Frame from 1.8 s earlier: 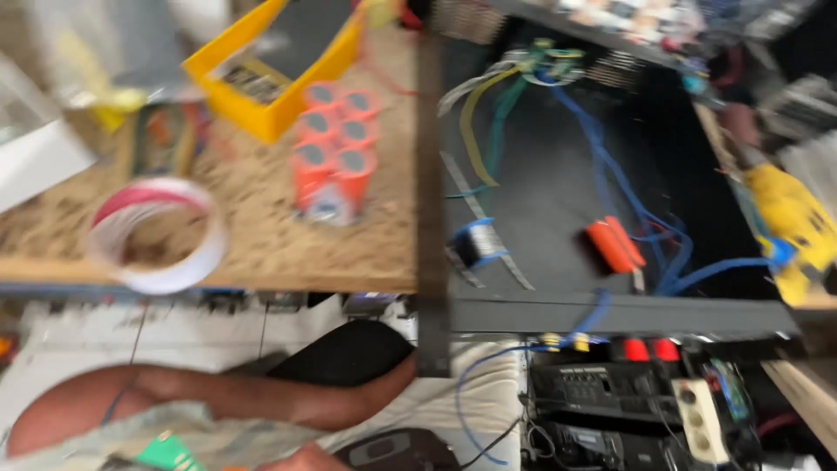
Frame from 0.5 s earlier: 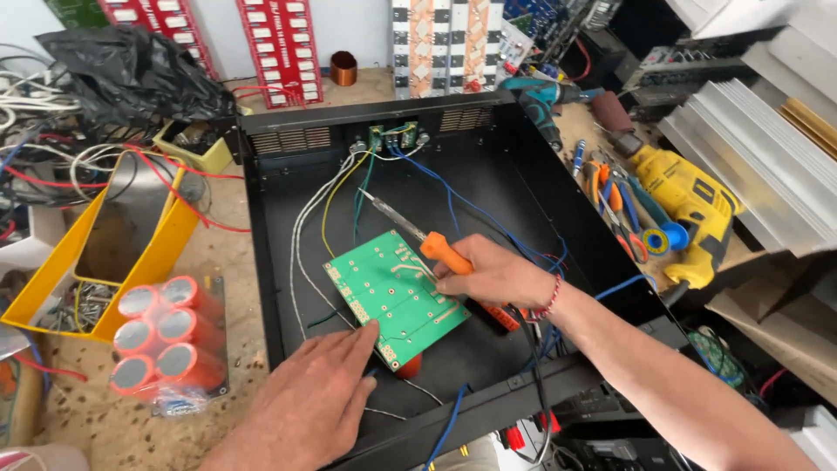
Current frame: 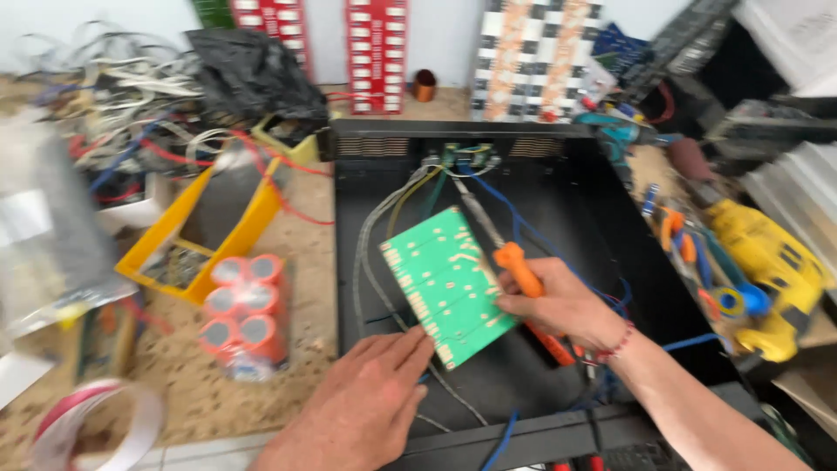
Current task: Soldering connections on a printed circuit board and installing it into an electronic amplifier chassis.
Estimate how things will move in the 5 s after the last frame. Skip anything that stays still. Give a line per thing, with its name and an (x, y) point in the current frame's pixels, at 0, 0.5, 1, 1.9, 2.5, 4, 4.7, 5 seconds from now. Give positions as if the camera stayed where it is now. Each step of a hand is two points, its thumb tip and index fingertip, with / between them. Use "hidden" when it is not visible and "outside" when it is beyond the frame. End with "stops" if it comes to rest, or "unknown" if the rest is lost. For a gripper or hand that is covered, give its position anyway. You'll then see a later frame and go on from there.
green printed circuit board: (449, 285) (449, 292) (452, 293) (451, 295) (447, 296) (439, 297) (434, 310) (410, 320)
orange-handled soldering iron: (511, 259) (505, 261) (508, 263) (508, 266) (505, 267) (497, 269) (488, 274) (461, 268)
blue spool of solder wire: (397, 366) (397, 366) (397, 366) (427, 368) (420, 370) stops
left hand: (420, 392)/(431, 337) (195, 418)/(204, 398) (337, 419)/(354, 426) (420, 363)/(430, 355) (391, 436)/(398, 424) (278, 324)/(303, 326) (403, 369)/(413, 400) (399, 415)/(418, 425)
right hand: (496, 302)/(502, 301) (493, 306)/(497, 299) (499, 305)/(507, 302) (501, 307)/(508, 305) (499, 308)/(507, 306) (491, 309)/(502, 313) (484, 317)/(491, 315) (462, 309)/(454, 300)

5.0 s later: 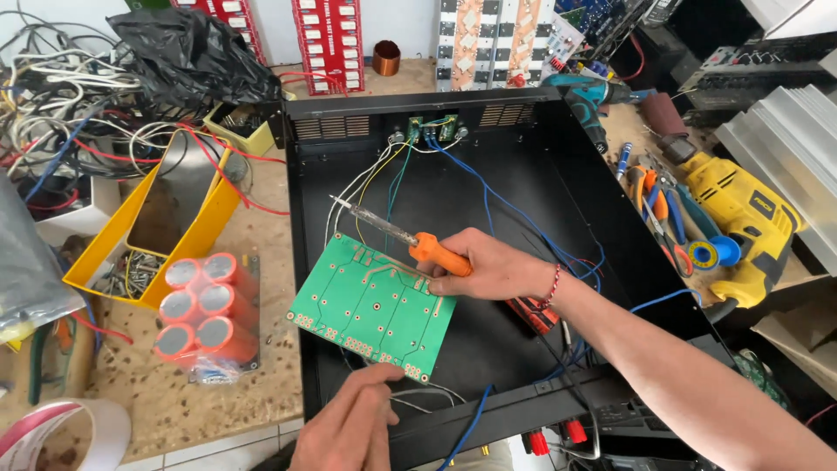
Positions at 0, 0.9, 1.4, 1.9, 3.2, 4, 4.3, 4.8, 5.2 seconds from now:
green printed circuit board: (375, 307) (394, 316) (388, 311) (375, 307) stops
orange-handled soldering iron: (426, 249) (441, 254) (469, 242) (522, 337) (500, 336) stops
left hand: (367, 406)/(387, 413) (377, 349)/(384, 347) (355, 349)/(379, 317) (360, 344)/(367, 344) (362, 346)/(368, 337) (364, 350)/(370, 340) stops
right hand: (431, 290)/(423, 281) (438, 291)/(441, 291) (463, 266)/(501, 277) (545, 355)/(527, 312) (523, 354)/(507, 312) stops

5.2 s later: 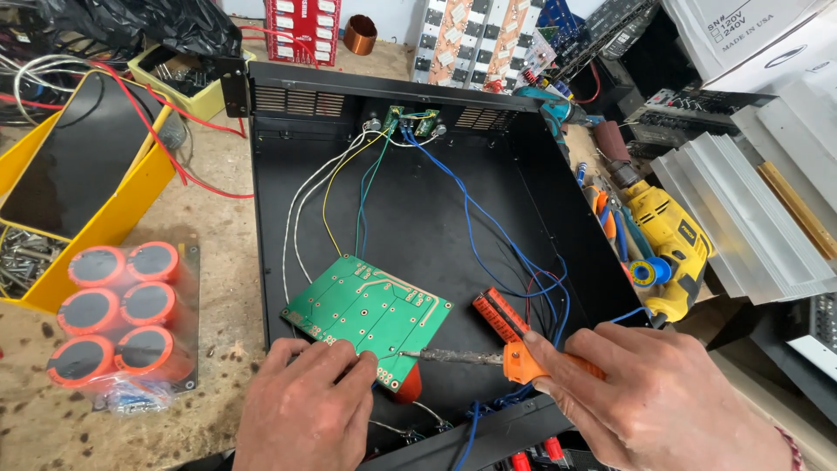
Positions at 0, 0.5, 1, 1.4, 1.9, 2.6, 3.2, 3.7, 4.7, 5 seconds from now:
green printed circuit board: (368, 319) (366, 319) (366, 319) (366, 319) (366, 320) (367, 322) (367, 324) (374, 330) (388, 286) (389, 316)
orange-handled soldering iron: (521, 361) (512, 352) (507, 350) (505, 343) (504, 349) (502, 350) (504, 352) (513, 354) (626, 320) (585, 324)
left hand: (360, 371)/(368, 364) (349, 364)/(356, 359) (352, 368)/(359, 362) (353, 370)/(360, 359) (356, 374)/(361, 364) (360, 367)/(363, 368) (365, 370)/(364, 372) (273, 324)/(269, 278) (372, 358)/(405, 235) (412, 313)/(382, 237)
right hand: (547, 383)/(526, 333) (539, 376)/(522, 333) (531, 375)/(517, 332) (524, 359)/(514, 324) (527, 364)/(512, 323) (529, 359)/(520, 328) (527, 363)/(519, 328) (539, 366)/(528, 329) (637, 345)/(643, 317) (603, 347)/(598, 319)

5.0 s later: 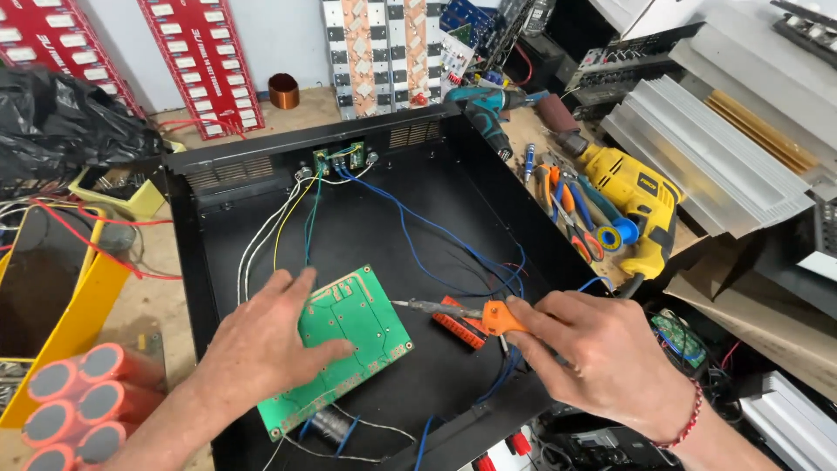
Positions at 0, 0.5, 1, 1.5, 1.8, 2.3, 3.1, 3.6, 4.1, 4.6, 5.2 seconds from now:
green printed circuit board: (333, 351) (334, 375) (348, 373) (350, 373) stops
orange-handled soldering iron: (498, 317) (498, 328) (494, 325) (490, 326) (488, 328) (487, 328) (483, 326) (486, 327) (488, 329) (484, 332) (486, 337)
left hand: (351, 343)/(313, 279) (362, 344)/(336, 337) (373, 338)/(357, 342) (371, 340)/(353, 346) (371, 340)/(345, 347) (371, 339)/(341, 346) (369, 337)/(345, 347) (369, 336)/(340, 344) (370, 337)/(336, 339) stops
right hand: (517, 335)/(510, 308) (511, 343)/(507, 312) (510, 340)/(501, 309) (505, 342)/(496, 309) (505, 343)/(495, 309) (502, 344)/(495, 307) (496, 334)/(493, 308) (504, 334)/(497, 311) (503, 333)/(499, 314) (498, 341)/(496, 316) (499, 347)/(497, 319)

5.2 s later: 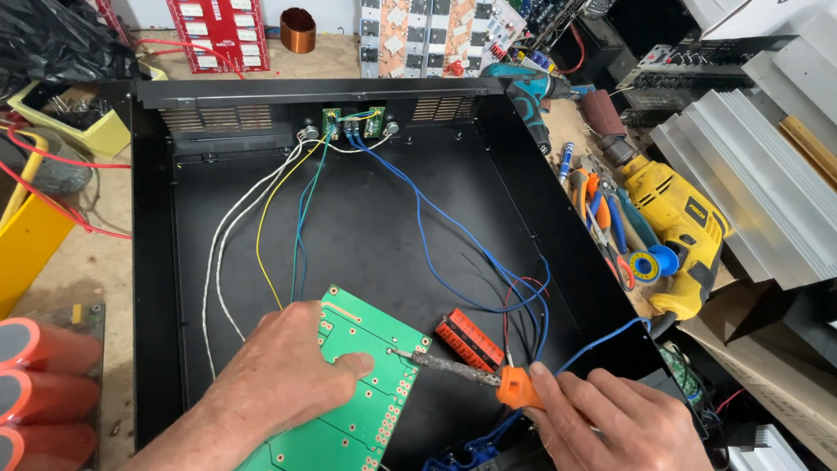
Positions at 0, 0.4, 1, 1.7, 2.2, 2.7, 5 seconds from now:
green printed circuit board: (340, 392) (340, 390) (340, 392) (341, 387) (355, 376) (350, 341) hidden
orange-handled soldering iron: (515, 387) (514, 394) (514, 395) (515, 389) (697, 339) (659, 355) outside
left hand: (365, 360)/(319, 355) (362, 359)/(319, 346) (362, 361)/(319, 347) (357, 361)/(318, 342) (354, 369)/(326, 370) (347, 353)/(312, 347) unknown
right hand: (529, 402)/(535, 369) (533, 395)/(538, 378) (531, 399)/(536, 380) (533, 396)/(540, 373) (693, 365)/(723, 345) (653, 378)/(656, 363) outside

